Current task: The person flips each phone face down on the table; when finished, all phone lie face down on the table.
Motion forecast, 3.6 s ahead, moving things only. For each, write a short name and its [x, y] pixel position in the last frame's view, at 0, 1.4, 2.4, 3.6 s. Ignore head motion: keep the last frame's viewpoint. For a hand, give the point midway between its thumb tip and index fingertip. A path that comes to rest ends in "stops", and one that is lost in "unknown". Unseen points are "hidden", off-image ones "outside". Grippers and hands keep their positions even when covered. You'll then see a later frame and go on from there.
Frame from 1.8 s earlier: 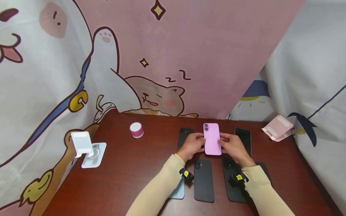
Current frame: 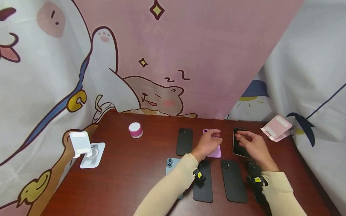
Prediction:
left hand: [225, 136] [241, 142] [247, 145] [239, 143]
right hand: [241, 133] [252, 138] [247, 138] [255, 137]

